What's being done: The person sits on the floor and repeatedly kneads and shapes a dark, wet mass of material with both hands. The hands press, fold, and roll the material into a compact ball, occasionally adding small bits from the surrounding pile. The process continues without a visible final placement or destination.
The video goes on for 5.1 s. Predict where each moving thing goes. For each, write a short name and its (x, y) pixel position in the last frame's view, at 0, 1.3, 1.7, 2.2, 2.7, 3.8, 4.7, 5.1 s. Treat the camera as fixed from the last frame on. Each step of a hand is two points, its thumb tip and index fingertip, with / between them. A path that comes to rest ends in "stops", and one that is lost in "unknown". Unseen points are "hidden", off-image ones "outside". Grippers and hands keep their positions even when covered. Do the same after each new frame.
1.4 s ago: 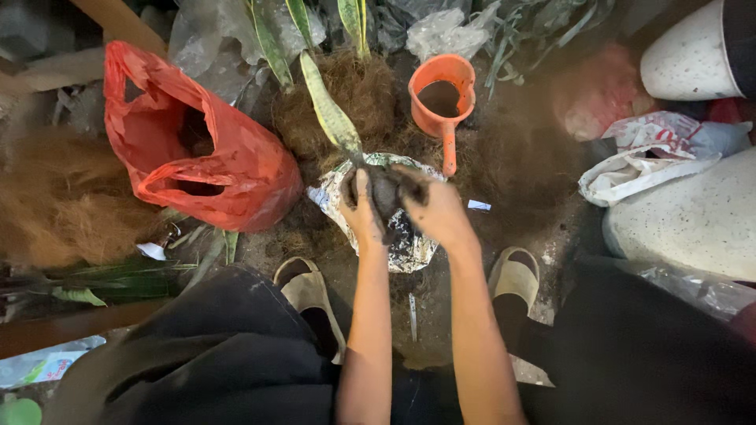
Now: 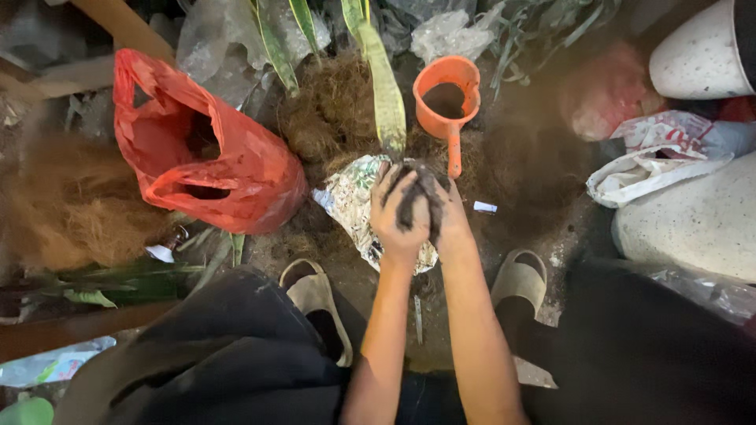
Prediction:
mud ball with snake plant leaf: (415, 198) (422, 196) (426, 195) (429, 192) (425, 194) (413, 191) (432, 192) (428, 190)
left hand: (416, 197)/(410, 176) (424, 193)/(410, 169) (433, 202)/(406, 169) (410, 190)/(387, 166) (389, 181)/(401, 167) (388, 171)/(396, 162) (438, 187)/(429, 164) (405, 184)/(397, 166)
right hand: (426, 173)/(416, 166) (437, 169)/(427, 161) (448, 168)/(425, 164) (455, 164)/(423, 161) (456, 156)/(420, 155) (434, 168)/(418, 167) (446, 168)/(419, 160) (450, 164)/(428, 156)

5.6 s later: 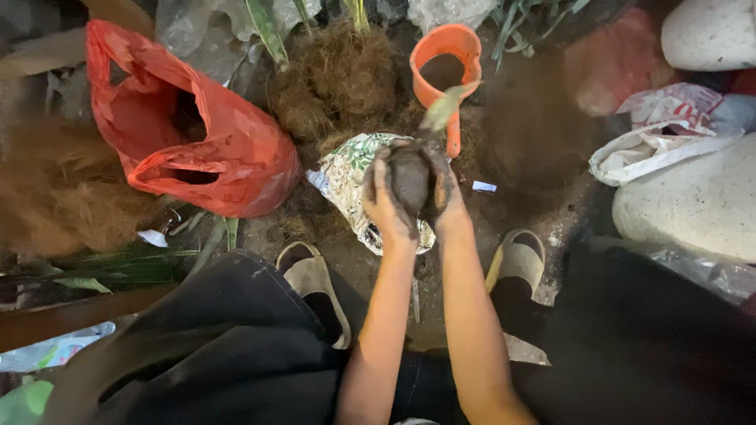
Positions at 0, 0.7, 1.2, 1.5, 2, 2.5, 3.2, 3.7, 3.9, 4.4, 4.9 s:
mud ball with snake plant leaf: (410, 178) (422, 177) (386, 179) (368, 181) (364, 179) (369, 179) (374, 182) (375, 180) stops
left hand: (383, 167)/(384, 159) (410, 166)/(390, 149) (357, 165)/(376, 160) (336, 170)/(354, 159) (333, 169)/(349, 157) (337, 167)/(355, 155) (342, 174)/(358, 160) (343, 169)/(362, 156) (343, 170)/(362, 157) (345, 170)/(360, 159) (345, 166)/(362, 152)
right hand: (432, 154)/(413, 151) (443, 149)/(425, 144) (425, 148)/(413, 138) (409, 186)/(401, 168) (398, 220)/(393, 208) (405, 186)/(396, 185) (400, 191)/(412, 184) (406, 218)/(408, 207) (392, 230)/(401, 201) (397, 231)/(397, 220) (431, 195)/(412, 196)

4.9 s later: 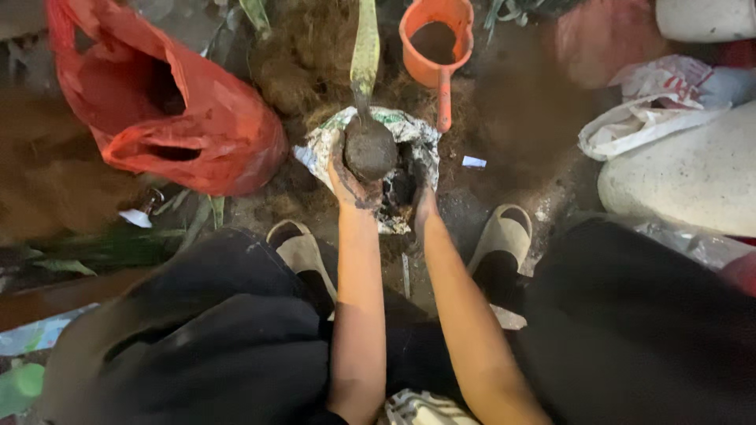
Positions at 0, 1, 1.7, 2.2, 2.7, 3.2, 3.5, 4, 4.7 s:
mud ball with snake plant leaf: (370, 148) (368, 161) (369, 156) (388, 152) (379, 151) (392, 145) (395, 151) (406, 145) (399, 145)
left hand: (336, 138)/(353, 123) (327, 155)/(352, 140) (330, 150)/(350, 139) (356, 154)/(357, 125) (365, 139)/(360, 123) (362, 133)/(361, 118) (391, 140)/(387, 118) (399, 145)/(376, 114) (414, 143)/(395, 114)
right hand: (424, 169)/(405, 170) (444, 138)/(434, 144) (390, 162)/(384, 138) (410, 123)/(396, 126) (421, 127)/(409, 122) (413, 118)/(401, 118) (407, 126)/(399, 121) (442, 110)/(414, 100) (421, 121)/(404, 118)

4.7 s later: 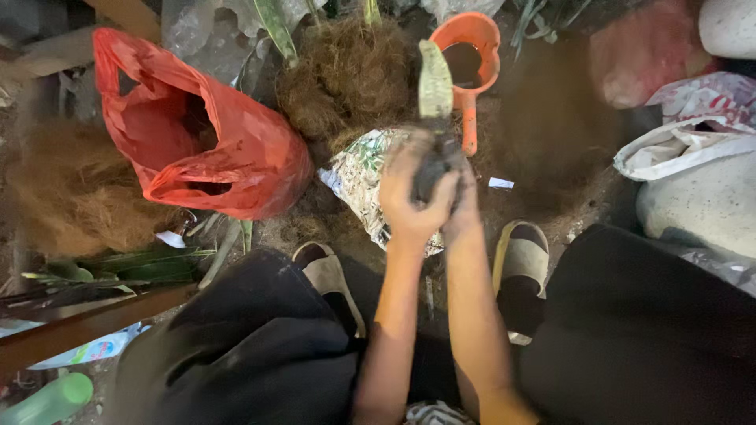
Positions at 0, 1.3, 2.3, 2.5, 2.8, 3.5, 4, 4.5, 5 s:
mud ball with snake plant leaf: (431, 174) (424, 179) (429, 175) (432, 177) (412, 170) (430, 169) (437, 166) (364, 174) (360, 172)
left hand: (448, 175)/(430, 147) (412, 183)/(397, 160) (393, 166)/(389, 140) (422, 175)/(418, 157) (376, 164)/(389, 149) (428, 173)/(390, 146) (413, 164)/(395, 139) (322, 172)/(343, 144) (324, 170)/(349, 145)
right hand: (453, 149)/(435, 144) (449, 147)/(424, 146) (457, 143)/(441, 131) (448, 143)/(430, 139) (442, 138)/(420, 124) (455, 143)/(431, 132) (454, 144)/(438, 137) (439, 154)/(430, 153) (371, 193)/(379, 172)

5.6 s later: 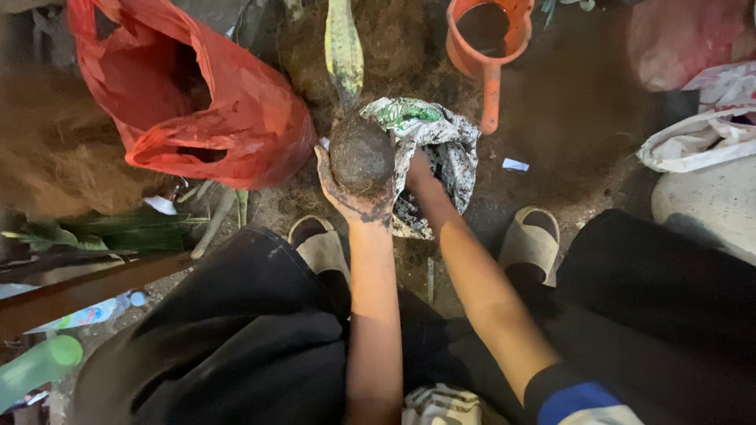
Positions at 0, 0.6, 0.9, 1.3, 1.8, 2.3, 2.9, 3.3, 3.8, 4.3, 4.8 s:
mud ball with snake plant leaf: (361, 153) (372, 156) (380, 156) (371, 152) (370, 149) (368, 154) (377, 155) (382, 155) stops
left hand: (320, 152)/(347, 125) (329, 152)/(353, 124) (337, 150)/(363, 127) (328, 154)/(353, 130) (326, 156)/(348, 131) (326, 149)/(350, 125) (334, 149)/(360, 127) (340, 149)/(366, 129) stops
right hand: (385, 157)/(389, 134) (403, 191)/(432, 152) (413, 215)/(428, 189) (397, 220)/(402, 211) (407, 205)/(406, 173) (409, 219)/(403, 205) (419, 222)/(414, 199) (408, 244)/(407, 231) (411, 253)/(415, 240) (413, 253)/(421, 237) (455, 141)/(435, 162)

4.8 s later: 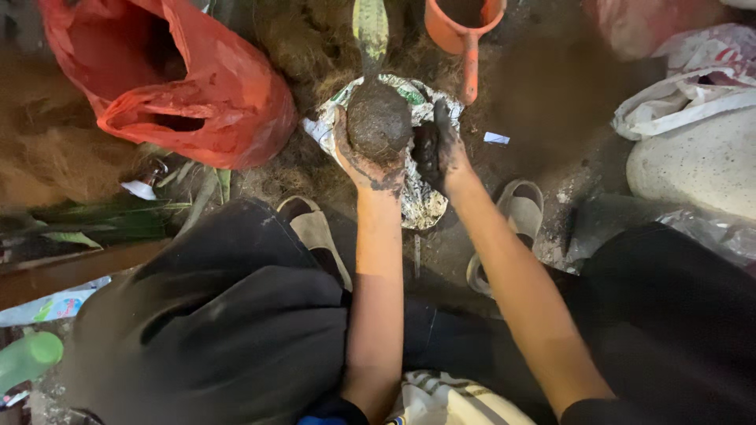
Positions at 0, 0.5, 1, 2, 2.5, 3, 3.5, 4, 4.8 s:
mud ball with snake plant leaf: (378, 120) (375, 118) (387, 112) (385, 117) (430, 115) (413, 112) (412, 122) (446, 119) (452, 112)
left hand: (335, 109)/(362, 89) (334, 110)/(354, 92) (347, 108)/(370, 87) (345, 104)/(356, 88) (444, 131)/(411, 83) (391, 112)/(374, 96) (427, 109)/(422, 92) (419, 124)/(409, 85) (478, 117)/(442, 76)
right hand: (444, 107)/(424, 130) (460, 105)/(453, 97) (413, 119)/(414, 93) (434, 71)/(419, 47) (470, 65)/(441, 50) (458, 70)/(436, 55) (441, 78)/(431, 66) (492, 74)/(449, 62) (493, 61)/(466, 31)

